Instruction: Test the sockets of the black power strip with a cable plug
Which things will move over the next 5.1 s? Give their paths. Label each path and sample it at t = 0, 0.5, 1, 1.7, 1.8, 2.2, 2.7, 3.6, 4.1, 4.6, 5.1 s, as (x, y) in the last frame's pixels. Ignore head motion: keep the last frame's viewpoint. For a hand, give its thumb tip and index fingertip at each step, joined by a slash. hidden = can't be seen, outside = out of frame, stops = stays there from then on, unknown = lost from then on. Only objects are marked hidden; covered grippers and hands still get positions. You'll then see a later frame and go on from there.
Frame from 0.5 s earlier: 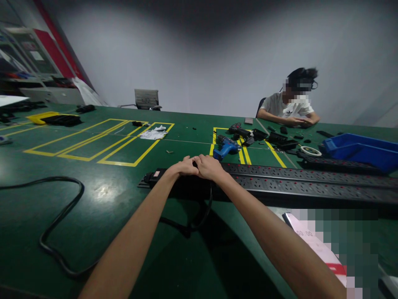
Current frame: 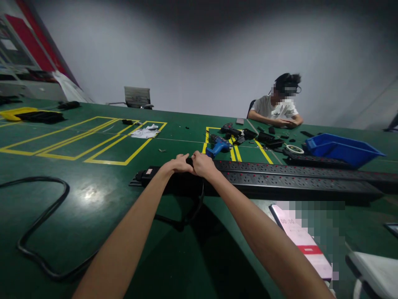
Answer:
black plug with cable: (190, 161) (207, 177) stops
right hand: (192, 158)/(194, 158) (209, 151)/(205, 151) (225, 190)/(216, 185) (220, 187)/(216, 182) (219, 188)/(217, 181) (219, 188)/(217, 178) (217, 188)/(216, 178) (216, 187)/(215, 177) (215, 188)/(215, 177) (212, 187)/(214, 175) (203, 179)/(205, 172)

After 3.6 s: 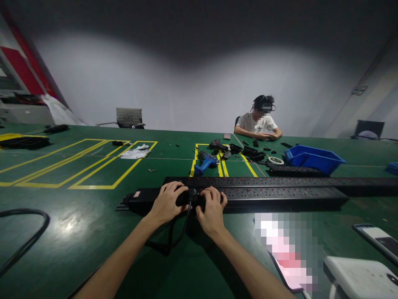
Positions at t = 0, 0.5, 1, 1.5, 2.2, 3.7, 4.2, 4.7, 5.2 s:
black plug with cable: (192, 194) (192, 194) (192, 194) (191, 194) (192, 194) (190, 193) (190, 191) (193, 192) (192, 222)
left hand: (189, 204)/(189, 190) (190, 205)/(189, 189) (188, 205)/(189, 189) (188, 202)/(189, 189) (189, 204)/(189, 189) (187, 202)/(188, 188) (187, 203)/(188, 188) (189, 204)/(188, 188) (178, 206)/(176, 177)
right hand: (202, 204)/(201, 195) (201, 205)/(201, 195) (198, 205)/(200, 192) (189, 197)/(191, 190) (194, 196)/(191, 189) (190, 195)/(191, 188) (187, 193)/(191, 189) (187, 191)/(191, 187) (183, 227)/(190, 216)

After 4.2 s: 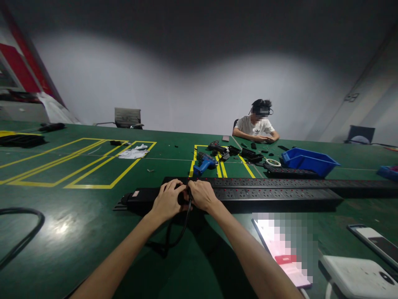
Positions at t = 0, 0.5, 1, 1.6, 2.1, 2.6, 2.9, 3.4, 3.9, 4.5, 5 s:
black plug with cable: (190, 191) (192, 191) (192, 221) (191, 225) (190, 224) (191, 226) (190, 226) (192, 222) (192, 215) (185, 196) (184, 190)
long black power strip: (229, 199) (229, 199) (228, 199) (230, 199) (224, 199) (220, 200) stops
left hand: (187, 202)/(187, 188) (188, 204)/(188, 188) (178, 206)/(175, 177) (169, 207)/(169, 178) (160, 205)/(160, 177) (155, 204)/(153, 184) (153, 203)/(151, 185) (163, 200)/(164, 185) (199, 224)/(191, 213) (185, 196)/(184, 189) (186, 189)/(186, 184)
right hand: (186, 193)/(191, 189) (186, 191)/(191, 187) (182, 226)/(190, 215) (183, 228)/(188, 219) (183, 229)/(188, 220) (183, 230)/(188, 221) (183, 231)/(188, 221) (186, 228)/(189, 215) (195, 223)/(197, 211) (197, 222)/(194, 217) (196, 223)/(192, 218)

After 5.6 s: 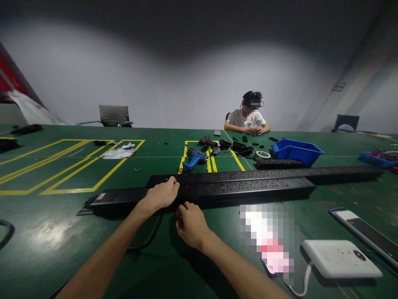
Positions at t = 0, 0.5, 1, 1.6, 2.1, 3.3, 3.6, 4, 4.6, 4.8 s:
right hand: (180, 219)/(179, 216) (181, 219)/(179, 216) (181, 220)/(179, 216) (180, 221)/(179, 216) (180, 221)/(179, 216) (181, 219)/(179, 216) (183, 187)/(181, 187) (164, 175)/(169, 172) unknown

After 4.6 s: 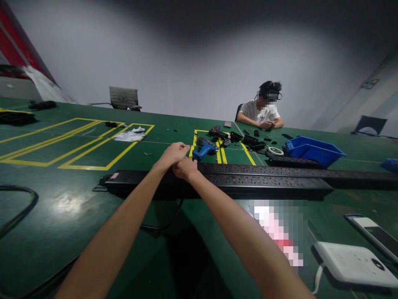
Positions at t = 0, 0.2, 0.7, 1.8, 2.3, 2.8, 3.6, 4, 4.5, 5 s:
black plug with cable: (181, 170) (184, 172) (185, 171) (189, 176) stops
long black power strip: (218, 184) (218, 186) (212, 183) (209, 183) (216, 185) (216, 183) stops
left hand: (189, 148)/(187, 151) (166, 156)/(165, 159) (164, 161)/(162, 164) (167, 164)/(173, 162) (183, 186)/(187, 173) (187, 190)/(187, 174) (185, 188)/(186, 174) (181, 185)/(186, 173) stops

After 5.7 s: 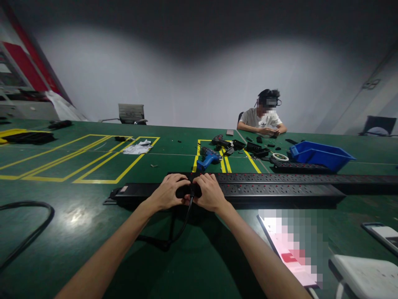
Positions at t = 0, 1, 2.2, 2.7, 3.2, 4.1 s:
right hand: (188, 195)/(194, 184) (188, 194)/(193, 184) (185, 196)/(195, 187) (189, 187)/(195, 186) stops

